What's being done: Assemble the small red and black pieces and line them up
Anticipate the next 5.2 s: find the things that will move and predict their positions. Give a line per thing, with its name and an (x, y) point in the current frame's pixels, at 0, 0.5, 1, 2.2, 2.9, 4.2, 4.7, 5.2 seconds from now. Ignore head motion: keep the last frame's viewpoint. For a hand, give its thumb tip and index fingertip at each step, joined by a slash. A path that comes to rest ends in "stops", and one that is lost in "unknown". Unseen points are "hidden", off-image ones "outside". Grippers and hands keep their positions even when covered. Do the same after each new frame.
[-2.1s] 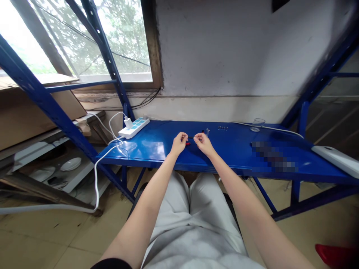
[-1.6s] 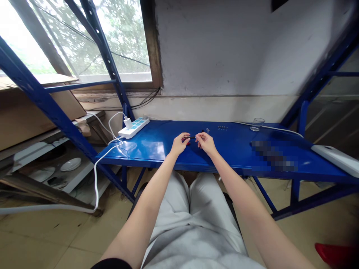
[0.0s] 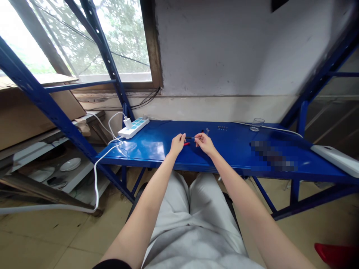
small black piece: (186, 139) (183, 137) (188, 139) (203, 138) stops
small clear plastic piece: (192, 138) (191, 138) (191, 139) (206, 138) stops
left hand: (185, 134)/(185, 141) (182, 133)/(183, 138) (190, 137)/(189, 140) (187, 136)/(188, 138) (186, 136)/(188, 139) (186, 137)/(187, 140) (186, 137)/(187, 139) (187, 141)/(188, 139)
right hand: (195, 138)/(196, 138) (193, 140)/(194, 140) (193, 140)/(192, 140) (202, 141)/(203, 142) (202, 139)/(204, 141) (205, 140)/(206, 141) stops

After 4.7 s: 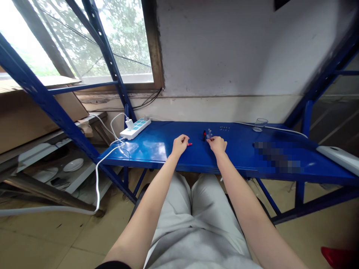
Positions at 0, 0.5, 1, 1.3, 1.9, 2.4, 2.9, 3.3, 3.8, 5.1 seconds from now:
small red piece: (190, 144) (189, 144) (188, 144) (188, 142) (185, 139) (187, 140) (192, 140) (191, 139) (193, 141) (188, 139)
left hand: (188, 137)/(189, 140) (189, 142)/(189, 140) (190, 144)/(190, 144) (190, 141)/(191, 142) (183, 135)/(186, 133) (187, 136)/(186, 136) (191, 137)/(188, 139) stops
right hand: (208, 139)/(209, 142) (208, 140)/(209, 142) (208, 140)/(209, 141) (208, 141)/(212, 140) (203, 138)/(205, 139) (196, 142)/(198, 143) (195, 143)/(194, 142) (196, 143)/(194, 142) (196, 143)/(194, 143) (210, 142)/(210, 144)

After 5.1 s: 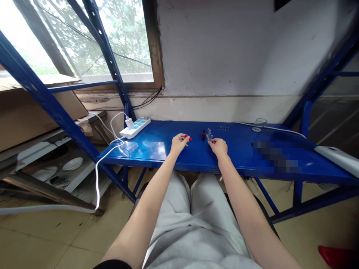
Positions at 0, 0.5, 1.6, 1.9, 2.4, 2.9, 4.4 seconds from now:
small red piece: (188, 138) (189, 138) (203, 139) stops
left hand: (189, 137)/(188, 137) (190, 137)/(189, 138) (205, 141)/(203, 142) (205, 142)/(200, 141) (186, 135)/(182, 131) (188, 139)/(188, 137) (185, 135)/(186, 135)
right hand: (209, 141)/(210, 144) (209, 142)/(209, 144) (209, 142)/(209, 142) (209, 142)/(209, 142) (211, 139)/(214, 139) (212, 139)/(213, 139) (191, 135)/(190, 138)

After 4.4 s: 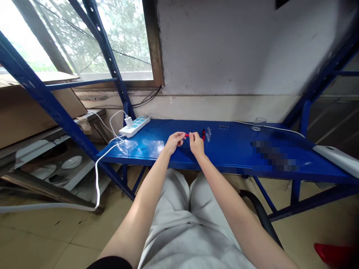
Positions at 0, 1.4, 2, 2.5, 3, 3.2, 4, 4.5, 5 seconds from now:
small red piece: (187, 135) (175, 132) (191, 136) (201, 140) (202, 141) (202, 139) stops
small clear plastic piece: hidden (182, 136) (200, 137) (207, 140) stops
left hand: (185, 134)/(185, 134) (179, 130)/(177, 133) (195, 139)/(192, 138) (203, 143)/(200, 144) (201, 141)/(200, 138) (203, 141)/(204, 135) (198, 138)/(200, 137) (197, 138)/(199, 136) (201, 139)/(203, 133)
right hand: (191, 134)/(189, 137) (186, 139)/(185, 139) (199, 141)/(198, 141) (206, 142)/(206, 144) (206, 143)/(208, 144) (206, 143)/(208, 144) (205, 143)/(206, 144) stops

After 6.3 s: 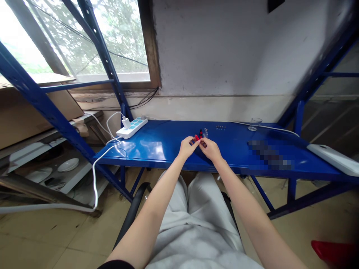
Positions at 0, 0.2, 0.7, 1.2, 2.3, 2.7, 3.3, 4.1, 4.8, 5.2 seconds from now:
small red piece: (197, 138) (197, 138) (192, 138) (170, 132) stops
left hand: (199, 141)/(198, 141) (199, 142)/(198, 142) (196, 139)/(195, 141) (173, 135)/(171, 136) (183, 136)/(184, 135) (199, 140)/(201, 132) (197, 140)/(198, 139) (192, 136)/(193, 135) (197, 139)/(199, 131) (198, 140)/(200, 136)
right hand: (200, 143)/(198, 142) (200, 143)/(198, 143) (198, 142)/(197, 139) (210, 132)/(208, 129) (209, 140)/(208, 142) (206, 141)/(208, 142) (204, 141)/(207, 141) (201, 142)/(202, 144) stops

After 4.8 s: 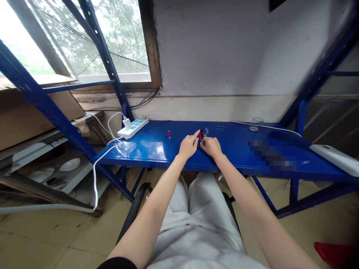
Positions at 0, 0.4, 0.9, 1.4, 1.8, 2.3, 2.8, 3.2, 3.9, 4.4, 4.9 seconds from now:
small red piece: (200, 136) (201, 139) (200, 141) (199, 141) (197, 141) (185, 137) (171, 136) (170, 135) (181, 133) stops
left hand: (198, 139)/(200, 131) (199, 140)/(201, 136) (198, 141)/(199, 139) (197, 139)/(198, 138) (195, 139)/(196, 138) (179, 133)/(180, 133) (153, 135)/(157, 136) (155, 135)/(159, 136) (176, 135)/(173, 134) (175, 135)/(174, 135) (173, 135)/(172, 135)
right hand: (203, 142)/(204, 145) (202, 141)/(203, 143) (200, 143)/(199, 143) (199, 144)/(200, 144) (197, 145)/(198, 145) (183, 142)/(185, 142) (170, 140)/(171, 139) (172, 138)/(173, 138) (180, 136)/(181, 137) stops

